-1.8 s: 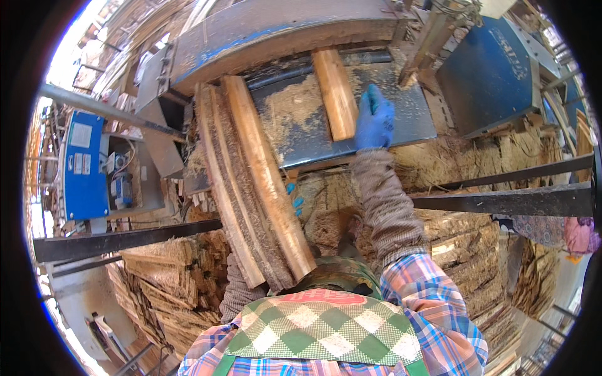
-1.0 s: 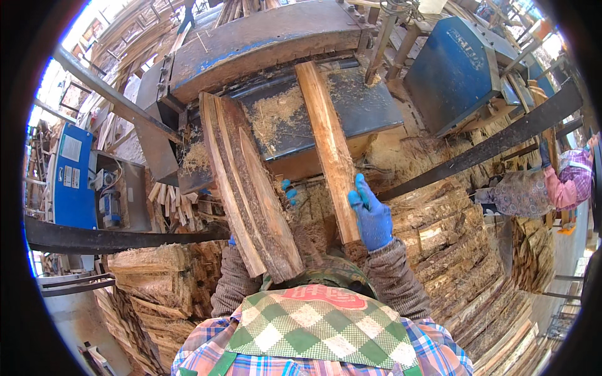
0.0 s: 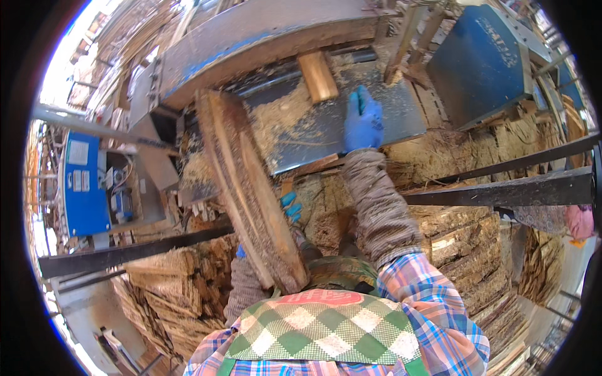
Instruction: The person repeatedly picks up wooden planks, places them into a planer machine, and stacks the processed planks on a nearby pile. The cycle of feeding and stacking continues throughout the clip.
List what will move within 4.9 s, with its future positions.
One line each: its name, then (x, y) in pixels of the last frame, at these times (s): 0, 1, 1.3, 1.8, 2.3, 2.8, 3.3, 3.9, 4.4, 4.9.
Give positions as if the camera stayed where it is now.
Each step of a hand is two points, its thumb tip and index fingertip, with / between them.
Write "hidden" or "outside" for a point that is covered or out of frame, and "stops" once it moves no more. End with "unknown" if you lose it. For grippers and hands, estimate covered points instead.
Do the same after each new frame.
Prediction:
bark-edged wooden plank: (260, 188) (336, 159) (347, 159) (332, 107) (324, 58) hidden hidden hidden hidden hidden
wooden plank: hidden (259, 187) (246, 183) (244, 179) (265, 181) (297, 182) (316, 154) (292, 93) hidden hidden
wooden plank: (232, 196) (247, 190) (230, 186) (228, 183) (242, 187) (237, 196) (243, 180) (237, 184) (259, 184) (273, 171)
left hand: (248, 203)/(277, 194) (233, 195)/(248, 179) (233, 189)/(243, 178) (237, 186)/(247, 176) (228, 205)/(241, 189) (226, 212)/(248, 202) (234, 206)/(241, 199) (233, 200)/(242, 195) (254, 207)/(260, 199) (291, 268)/(267, 230)
right hand: (355, 96)/(364, 89) (357, 181)/(361, 167) (359, 190)/(365, 171) (354, 119)/(367, 104) (351, 115)/(359, 108) (321, 230)/(332, 207) (341, 196)/(350, 175) (329, 103)/(342, 90) (290, 235)/(298, 207) (304, 218)/(309, 193)

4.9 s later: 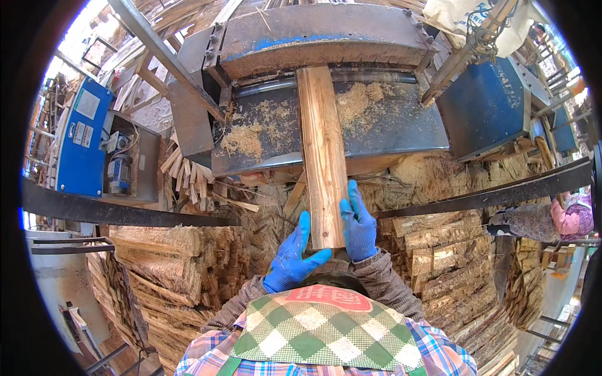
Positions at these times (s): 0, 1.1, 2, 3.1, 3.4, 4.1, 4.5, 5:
left hand: (327, 253)/(305, 213) (281, 280)/(269, 276) outside outside outside outside outside outside
right hand: (345, 205)/(354, 182) (344, 92)/(352, 85) outside outside outside/(240, 375) outside outside outside

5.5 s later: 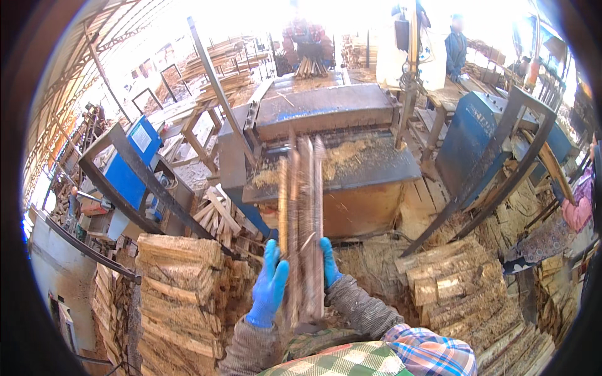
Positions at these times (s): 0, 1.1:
bundle of wooden planks: (301, 226) (318, 205)
left hand: (292, 264)/(274, 242) (314, 210)/(339, 215)
right hand: (327, 242)/(302, 242) (343, 236)/(359, 226)

